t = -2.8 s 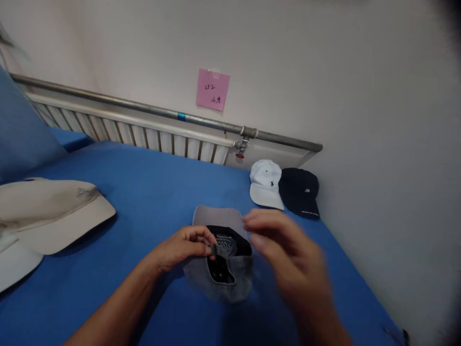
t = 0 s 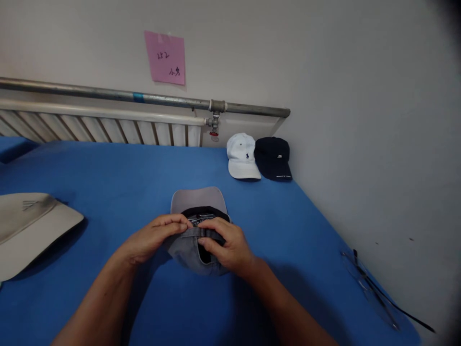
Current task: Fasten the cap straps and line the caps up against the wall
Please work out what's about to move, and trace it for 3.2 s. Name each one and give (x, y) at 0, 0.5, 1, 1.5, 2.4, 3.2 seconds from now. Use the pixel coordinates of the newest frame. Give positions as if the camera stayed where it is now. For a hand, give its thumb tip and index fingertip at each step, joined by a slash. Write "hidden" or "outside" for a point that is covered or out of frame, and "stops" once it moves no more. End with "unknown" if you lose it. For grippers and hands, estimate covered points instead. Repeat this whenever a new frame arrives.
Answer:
gray baseball cap: (199, 232) (200, 231) (200, 232) (201, 231) (206, 232) (210, 253)
left hand: (190, 226)/(192, 230) (191, 228)/(193, 231) (192, 236)/(190, 243) (196, 240)/(190, 247) (176, 246)/(177, 243) (181, 292)/(197, 299)
right hand: (199, 239)/(196, 228) (200, 240)/(197, 229) (207, 242)/(198, 231) (206, 236)/(201, 233) (237, 226)/(238, 217) (241, 220)/(238, 217)

